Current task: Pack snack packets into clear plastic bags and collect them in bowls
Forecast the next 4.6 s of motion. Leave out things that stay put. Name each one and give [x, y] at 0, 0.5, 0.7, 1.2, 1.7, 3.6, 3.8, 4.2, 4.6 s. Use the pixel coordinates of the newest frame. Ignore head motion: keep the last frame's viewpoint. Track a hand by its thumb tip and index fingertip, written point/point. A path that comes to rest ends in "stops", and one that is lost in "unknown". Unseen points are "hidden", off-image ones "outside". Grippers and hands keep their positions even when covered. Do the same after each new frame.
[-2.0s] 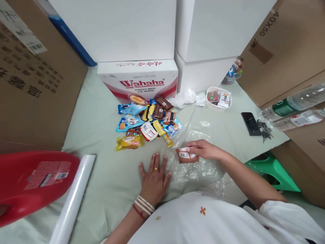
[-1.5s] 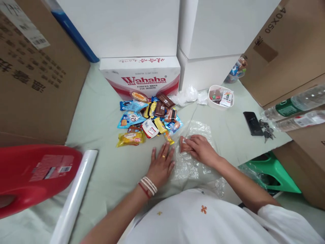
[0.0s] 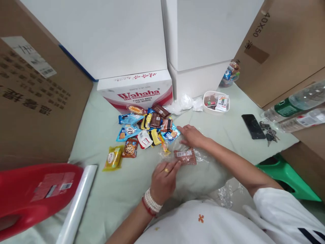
reddish-brown snack packet: [185, 156] [183, 155] [184, 157] [181, 157] [189, 155] [211, 95] stops
clear plastic bag: [187, 155] [185, 155] [182, 156] [185, 156] [190, 154] [211, 95] stops
clear plastic bag: hidden hidden hidden hidden hidden hidden hidden [183, 127] [176, 141]
left hand: [171, 170]/[179, 162] [174, 170]/[181, 165] [151, 157]/[153, 152] [172, 166]/[171, 168] [183, 165]/[188, 158] unknown
right hand: [182, 140]/[177, 129] [186, 166]/[178, 164] [186, 168]/[177, 166] [183, 166]/[176, 170] [203, 151]/[202, 148] [183, 104]/[181, 103] [178, 109]/[177, 109] [188, 132]/[191, 133] [178, 152]/[182, 155]

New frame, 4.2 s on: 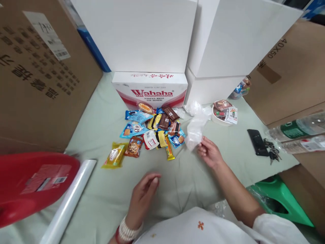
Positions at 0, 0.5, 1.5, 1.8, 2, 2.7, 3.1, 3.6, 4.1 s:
clear plastic bag: [194, 134] [185, 147] [174, 155] [179, 157] [178, 162] [166, 155] [163, 166] [173, 173] [175, 173]
clear plastic bag: hidden hidden [197, 146] [203, 142] stops
left hand: [157, 178]/[160, 179] [187, 161]/[186, 159] [166, 166]/[167, 165] [171, 169]/[175, 168] [175, 167]/[174, 165] [164, 164]/[161, 163] [146, 159]/[142, 160] [159, 159]/[156, 159] [172, 172]/[169, 172]
right hand: [200, 140]/[201, 141] [187, 159]/[189, 162] [200, 142]/[201, 139] [184, 153]/[184, 153] [178, 159]/[177, 158] [196, 159]/[199, 146] [186, 191]/[184, 193] [176, 163]/[174, 162] [171, 166]/[171, 167]

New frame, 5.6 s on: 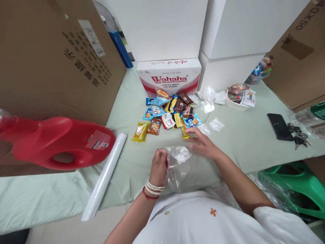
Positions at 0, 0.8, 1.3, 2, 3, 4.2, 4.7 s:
clear plastic bag: [178, 163] [181, 158] [187, 161] [181, 153] [184, 153] [174, 145] [171, 150]
left hand: [169, 149]/[166, 156] [169, 145]/[168, 151] [176, 147]/[174, 153] [165, 149]/[166, 154] [170, 147]/[174, 155] [161, 158]/[163, 157] [158, 173]/[162, 174]
right hand: [186, 148]/[183, 136] [185, 152]/[188, 142] [195, 147]/[194, 145] [188, 146]/[189, 148] [191, 145]/[194, 149] [195, 139]/[201, 141] [188, 150]/[185, 153]

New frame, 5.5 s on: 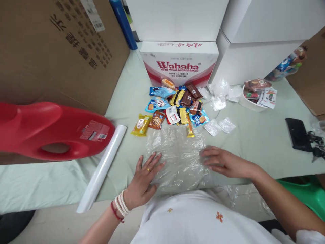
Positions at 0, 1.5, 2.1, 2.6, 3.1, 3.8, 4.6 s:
white and red snack packet: [173, 115] [173, 115] [173, 115] [174, 161] [170, 159] [171, 156] [160, 160]
clear plastic bag: [178, 159] [165, 165] [165, 156] [155, 162] [165, 165] [175, 159] [158, 162]
left hand: [153, 183]/[164, 164] [145, 174]/[149, 174] [136, 175]/[144, 165] [166, 167]/[172, 160] [135, 155]/[135, 152] [175, 169]/[175, 154] [158, 159]/[157, 158]
right hand: [209, 166]/[203, 165] [197, 169]/[194, 170] [171, 137]/[166, 127] [174, 156]/[171, 155] [176, 172]/[165, 169] [191, 156]/[190, 145] [168, 157]/[163, 153]

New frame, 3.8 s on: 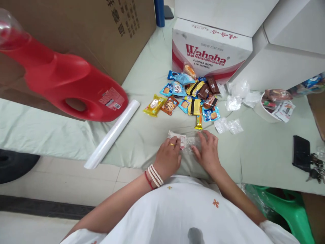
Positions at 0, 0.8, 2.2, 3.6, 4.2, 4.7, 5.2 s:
white and red snack packet: [178, 141] [168, 141] [296, 108] [295, 102] stops
clear plastic bag: [187, 142] [169, 141] [297, 107] [295, 102] stops
clear plastic bag: [235, 127] [235, 127] [235, 127] [206, 139] [201, 140] [195, 140] [195, 139]
left hand: [178, 154]/[181, 141] [165, 141]/[162, 140] [164, 141]/[161, 140] [207, 131]/[200, 136] [198, 138]/[190, 141] [197, 134]/[193, 139] [191, 133]/[188, 134]
right hand: [195, 146]/[196, 136] [174, 141]/[170, 136] [304, 100]/[296, 98] [218, 135]/[215, 134] [214, 135]/[213, 136] [211, 127]/[210, 123] [209, 133]/[209, 139]

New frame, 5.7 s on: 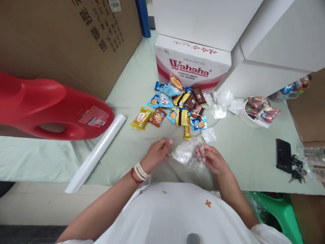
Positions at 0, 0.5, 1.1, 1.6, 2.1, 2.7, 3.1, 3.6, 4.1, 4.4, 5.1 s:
clear plastic bag: [189, 153] [192, 150] [194, 149] [196, 149] [186, 141] [184, 149] [187, 152] [194, 156] [189, 151] [189, 150] [197, 159]
left hand: [175, 142]/[170, 150] [172, 141]/[167, 142] [185, 143]/[183, 144] [188, 145]/[185, 148] [167, 125]/[165, 130] [189, 148]/[183, 152] [190, 150]/[185, 153] [188, 150]/[184, 153] [187, 149]/[184, 154] [188, 149]/[185, 153] [187, 146]/[185, 147]
right hand: [200, 152]/[202, 155] [202, 151]/[203, 154] [203, 149]/[204, 149] [209, 141]/[210, 142] [202, 145]/[202, 147] [192, 155]/[188, 153] [193, 153]/[191, 152] [210, 151]/[210, 148] [189, 148]/[189, 151] [191, 148]/[191, 150] [208, 154]/[206, 155]

